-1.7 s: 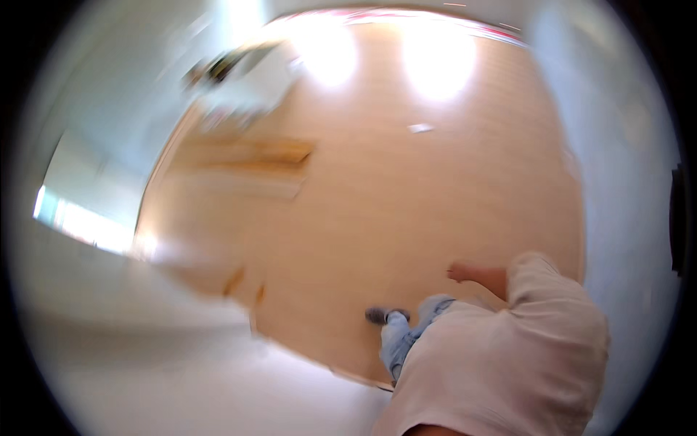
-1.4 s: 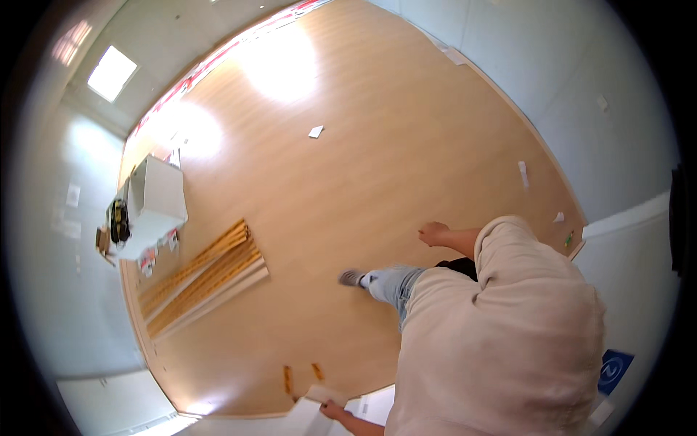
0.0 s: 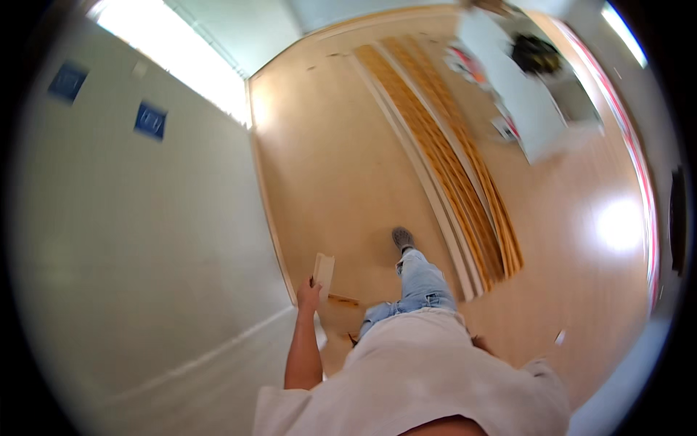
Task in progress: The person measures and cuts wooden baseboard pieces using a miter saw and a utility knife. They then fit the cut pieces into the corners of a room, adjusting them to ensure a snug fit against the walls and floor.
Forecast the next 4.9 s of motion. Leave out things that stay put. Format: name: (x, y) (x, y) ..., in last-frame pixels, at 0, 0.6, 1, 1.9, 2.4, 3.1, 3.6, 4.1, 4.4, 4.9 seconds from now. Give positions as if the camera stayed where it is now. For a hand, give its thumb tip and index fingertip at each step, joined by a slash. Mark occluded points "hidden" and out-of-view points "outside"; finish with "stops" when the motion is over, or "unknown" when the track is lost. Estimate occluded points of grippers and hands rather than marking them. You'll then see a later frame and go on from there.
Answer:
light wooden baseboard piece: (322, 276) (249, 129) (244, 91) (216, 58) (201, 60) (171, 105) (156, 128) (146, 158) (160, 174) (184, 176)
left hand: (318, 294)/(313, 288) (249, 140)/(242, 138) (239, 101)/(235, 97) (215, 62)/(213, 62) (199, 64)/(198, 64) (172, 105)/(171, 109) (155, 131)/(154, 133) (144, 160)/(144, 162) (158, 178)/(157, 178) (185, 181)/(183, 181)
right hand: (471, 336)/(470, 337) (411, 98)/(413, 104) (393, 137)/(400, 142) (288, 44)/(292, 47) (281, 41)/(284, 42) (210, 65)/(212, 66) (206, 83)/(209, 84) (170, 116)/(171, 118) (188, 136)/(189, 138) (193, 171)/(192, 171)

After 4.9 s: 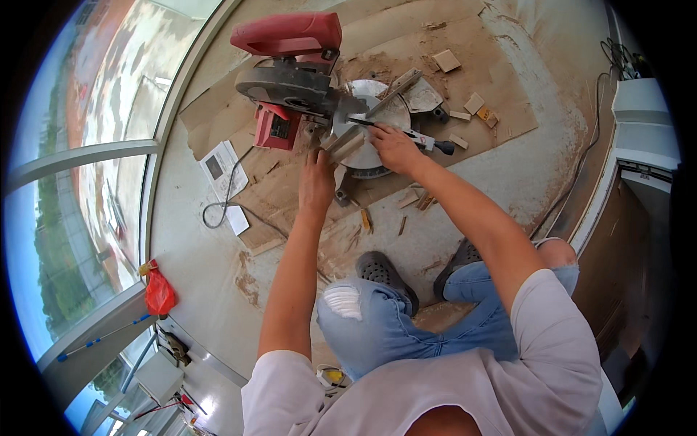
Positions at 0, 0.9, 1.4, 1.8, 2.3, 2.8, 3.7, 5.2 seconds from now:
light wooden baseboard piece: (342, 142) (344, 136) (344, 134) (345, 133) (353, 125) (348, 128) stops
red miter saw: (327, 104) (346, 112) (356, 115) (355, 111) (357, 108) (357, 106) (358, 117) (340, 160)
left hand: (334, 164)/(326, 155) (335, 152)/(324, 150) (336, 150)/(326, 149) (337, 148)/(327, 147) (341, 143)/(332, 141) (343, 144)/(332, 141) (339, 144)/(328, 141) (345, 141)/(335, 139)
right hand: (381, 147)/(379, 145) (427, 155)/(439, 160) (390, 187)/(392, 198) (384, 188)/(385, 200) outside (364, 14)/(361, 5) (362, 29)/(360, 20) (402, 144)/(413, 121)

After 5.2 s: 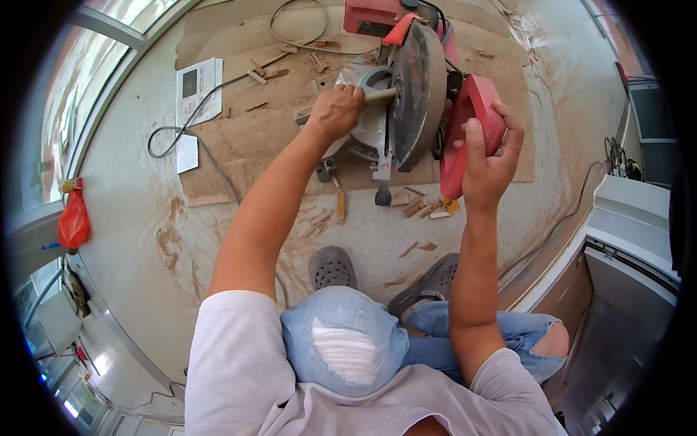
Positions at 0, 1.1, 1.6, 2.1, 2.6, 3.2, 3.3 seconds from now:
light wooden baseboard piece: (375, 97) (378, 94) (372, 95) (301, 106) hidden hidden hidden
red miter saw: (408, 98) (415, 64) (408, 63) stops
short cut baseboard piece: hidden (406, 92) (414, 97) (472, 111) (547, 282) hidden hidden
left hand: (365, 107)/(355, 100) (361, 106)/(354, 97) (357, 110)/(348, 101) (294, 129)/(284, 119) (227, 306)/(207, 286) unknown
right hand: (473, 122)/(490, 107) outside (420, 105)/(422, 95) (483, 119)/(479, 122) (554, 282)/(549, 285) (588, 389)/(583, 396) (590, 387)/(585, 393)

